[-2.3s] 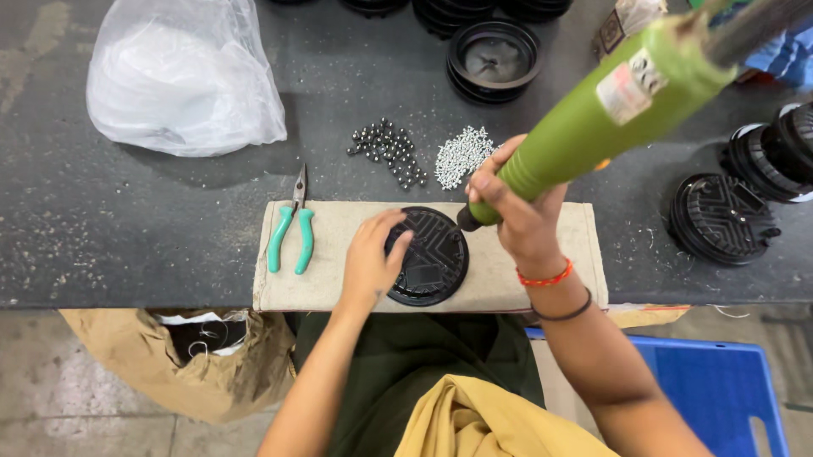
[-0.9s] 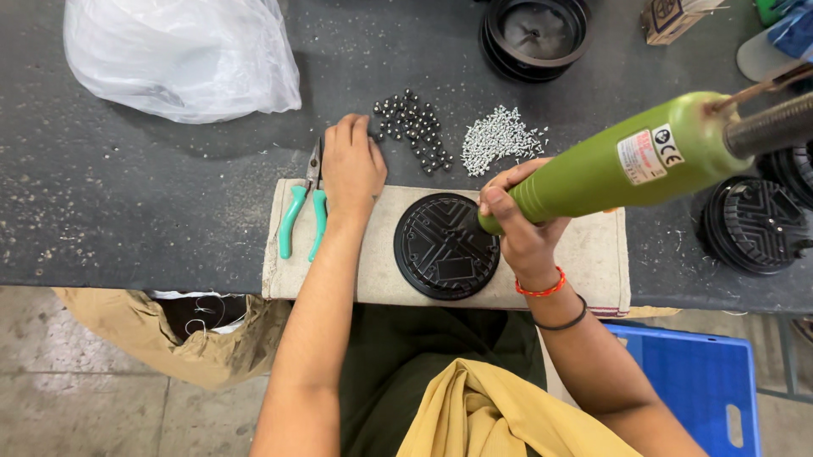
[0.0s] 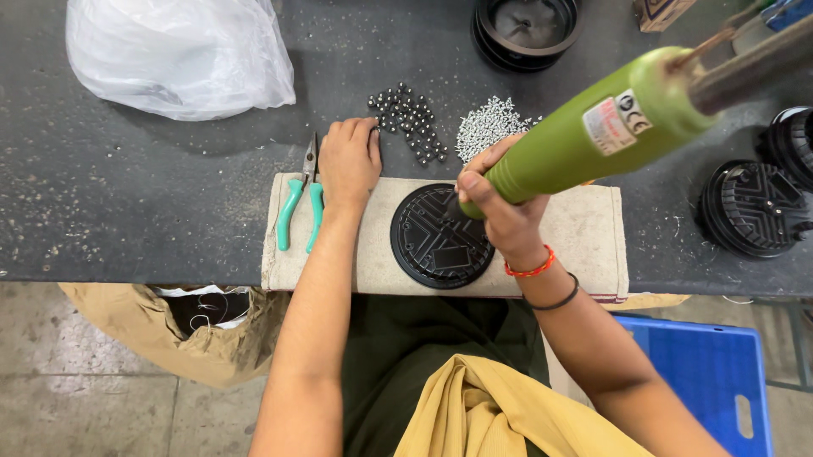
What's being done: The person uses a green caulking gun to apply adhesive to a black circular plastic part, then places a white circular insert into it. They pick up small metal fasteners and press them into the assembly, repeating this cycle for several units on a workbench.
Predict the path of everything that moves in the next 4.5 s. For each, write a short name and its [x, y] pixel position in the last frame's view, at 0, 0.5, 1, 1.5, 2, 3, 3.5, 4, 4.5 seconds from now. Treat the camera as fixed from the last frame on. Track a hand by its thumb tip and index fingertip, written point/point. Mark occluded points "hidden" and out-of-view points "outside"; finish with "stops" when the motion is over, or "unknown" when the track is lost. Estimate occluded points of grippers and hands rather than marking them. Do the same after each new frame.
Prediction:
green electric screwdriver: [587, 137] [559, 143] [542, 120] [617, 123] [600, 131] [591, 127] [606, 131] [603, 136] [596, 113]
dark metal screw: hidden hidden [410, 188] [448, 212] [448, 216] stops
left hand: [375, 133]/[373, 121] [372, 130]/[370, 119] [408, 190]/[404, 178] [441, 220]/[441, 212] [439, 223]/[441, 216] [442, 225]/[444, 218] [419, 213]/[416, 194] [420, 220]/[417, 198] [421, 232]/[420, 202]
right hand: [468, 174]/[493, 159] [451, 184]/[474, 168] [441, 171]/[455, 171] [492, 160]/[514, 147] [479, 162]/[502, 150] [476, 169]/[500, 151] [480, 165]/[505, 150] [485, 177]/[508, 161] [472, 172]/[493, 151]

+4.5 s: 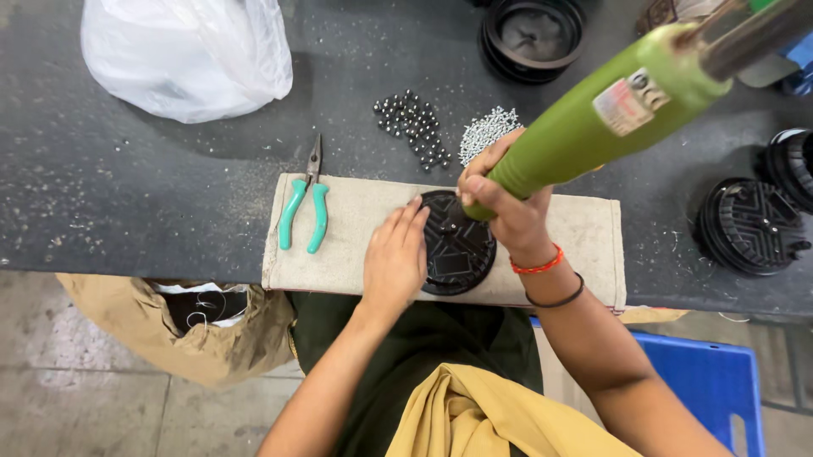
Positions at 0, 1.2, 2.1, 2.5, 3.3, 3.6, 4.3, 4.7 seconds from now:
green electric screwdriver: [597, 124] [618, 123] [738, 101] outside stops
black round plastic housing: [450, 242] [409, 244] [443, 248] [421, 233] [419, 221] stops
left hand: [421, 238]/[421, 208] [373, 267]/[387, 234] [408, 260]/[401, 231] [393, 194]/[382, 188] [190, 11]/[153, 8] outside/[167, 7] outside [326, 157]/[314, 148]
right hand: [474, 179]/[495, 160] [463, 206]/[473, 191] [534, 205]/[534, 177] [502, 209]/[502, 205] [495, 218]/[496, 216] [496, 217]/[498, 216] [493, 217]/[495, 217] [495, 217]/[499, 207]

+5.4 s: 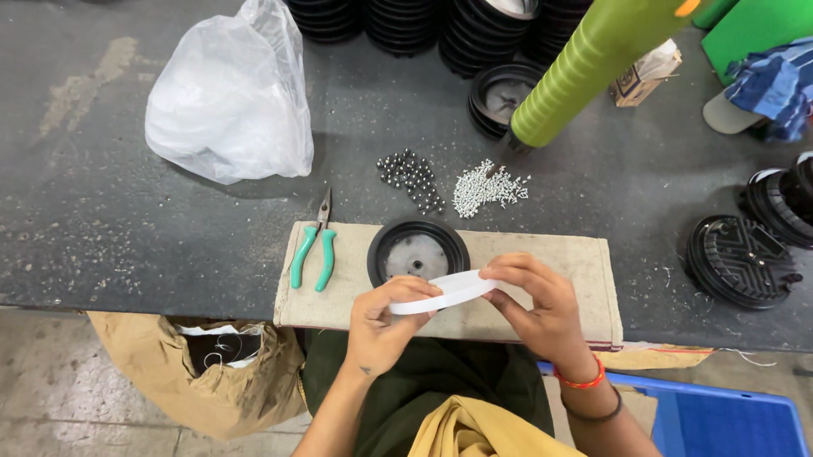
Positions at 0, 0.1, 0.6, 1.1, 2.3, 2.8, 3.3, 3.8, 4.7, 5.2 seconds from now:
black round plastic housing: [418, 258] [418, 258] [422, 260] [464, 287] [458, 321] [463, 318] [458, 312] [462, 311] [457, 317] [454, 314]
white circular insert: [442, 292] [440, 292] [454, 278] [481, 301] hidden hidden hidden hidden hidden hidden
left hand: [431, 312]/[432, 302] [432, 315]/[437, 303] [385, 253]/[378, 235] [465, 311]/[459, 273] [443, 342]/[461, 307] [460, 344]/[454, 302] [452, 334]/[438, 293] [453, 332]/[440, 300] [443, 338]/[445, 304] [447, 334]/[444, 301]
right hand: [482, 297]/[481, 275] [481, 303]/[478, 284] [494, 287]/[489, 272] [494, 305]/[503, 279] [479, 320]/[488, 279] [472, 327]/[473, 291] [522, 271]/[499, 255] [494, 209]/[500, 206] [479, 322]/[473, 317] [469, 323]/[469, 318]

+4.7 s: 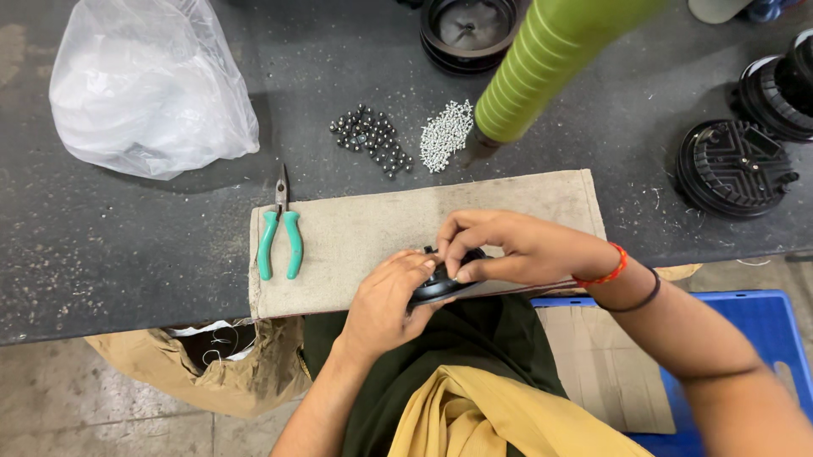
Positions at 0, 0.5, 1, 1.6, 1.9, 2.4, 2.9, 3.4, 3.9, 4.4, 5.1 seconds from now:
green electric screwdriver: [553, 53] [553, 53] [553, 53] [679, 124] [674, 116] [671, 129] [623, 70] [593, 69] stops
black round plastic housing: [445, 275] [442, 273] [450, 265] [448, 256] [447, 255] [451, 252] [452, 250] [406, 244] [432, 269] [432, 284] [430, 279]
small silver screw: [453, 279] [449, 278] [448, 273] [456, 259] [458, 256] hidden hidden hidden hidden hidden hidden
left hand: [436, 298]/[430, 265] [439, 293]/[429, 262] [442, 286]/[428, 257] [448, 273]/[435, 241] [456, 270]/[439, 237] [459, 271]/[443, 235] [454, 267]/[432, 234] [342, 264]/[363, 235] [411, 292]/[400, 245] [436, 303]/[421, 265] [441, 300]/[413, 267]
right hand: [466, 279]/[459, 275] [458, 280]/[457, 275] [522, 150]/[559, 81] [519, 202]/[543, 178] [515, 200]/[539, 179] [502, 207]/[530, 186] [482, 177]/[502, 153] [435, 268]/[441, 229] [465, 277]/[452, 244] [451, 289]/[439, 261] [472, 150]/[474, 144]

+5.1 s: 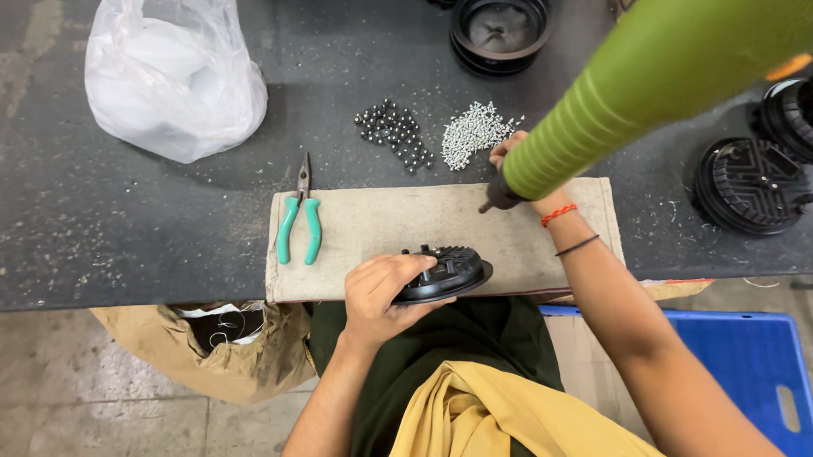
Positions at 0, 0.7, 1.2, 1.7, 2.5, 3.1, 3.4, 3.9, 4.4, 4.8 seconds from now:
green electric screwdriver: [642, 89] [642, 89] [642, 89] [575, 39] [680, 163] [679, 165] [672, 165] [668, 112] outside outside
black round plastic housing: [442, 275] [440, 273] [440, 268] [445, 262] [439, 258] [440, 257] [441, 258] [445, 248] [412, 274] [625, 229]
white circular insert: hidden hidden hidden hidden hidden hidden hidden hidden [429, 282] [623, 228]
small silver screw: hidden [453, 280] [452, 271] [451, 264] [452, 259] [453, 260] [454, 260] hidden hidden hidden
left hand: [451, 297]/[427, 262] [458, 290]/[428, 257] [455, 285]/[429, 250] [454, 277]/[431, 240] [456, 275]/[433, 236] [457, 274]/[432, 236] [458, 274]/[436, 236] [464, 265]/[440, 229] [406, 286]/[386, 253] [425, 267]/[417, 241]
right hand: [488, 154]/[490, 147] [463, 284]/[455, 279] [464, 263]/[461, 257] [493, 92]/[517, 53] [542, 202]/[565, 184] [550, 201]/[572, 181] [539, 207]/[561, 190] [505, 191]/[532, 169] [464, 287]/[481, 218] [665, 241]/[685, 233]

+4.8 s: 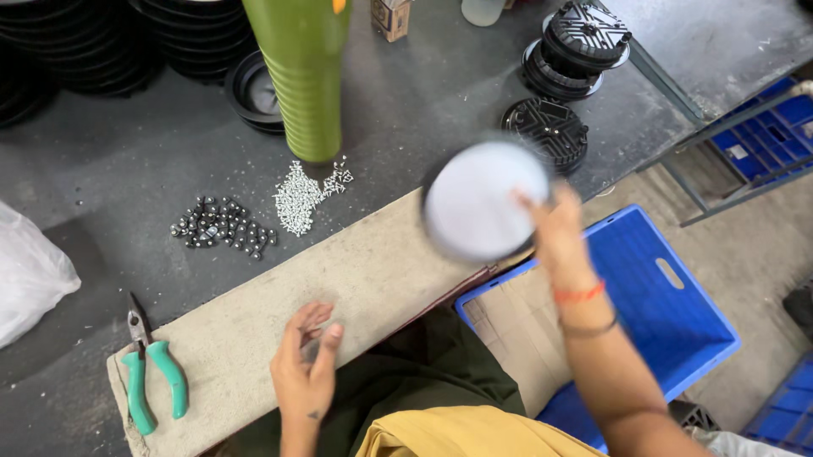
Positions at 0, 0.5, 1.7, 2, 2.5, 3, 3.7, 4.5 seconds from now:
green electric screwdriver: [302, 70] [302, 70] [410, 69] [415, 101] [395, 153] [412, 157] [399, 146] [389, 142]
black round plastic housing: [489, 201] [564, 116] stops
black round plastic housing: [257, 89] [257, 89] [325, 297] [328, 316] [334, 303] stops
white circular insert: [486, 201] [564, 115] stops
left hand: [336, 328]/[318, 306] [297, 268]/[284, 251] [265, 281]/[282, 270] [294, 302]/[279, 294] [302, 293]/[295, 275] [304, 294]/[297, 275] [289, 229]/[273, 233] [320, 277]/[312, 269]
right hand: [519, 198]/[531, 183] [602, 102]/[599, 110] [390, 166]/[360, 81] [340, 194]/[342, 162] [327, 228]/[332, 208] [338, 231]/[345, 206] [332, 222]/[339, 200] [325, 222]/[330, 196]

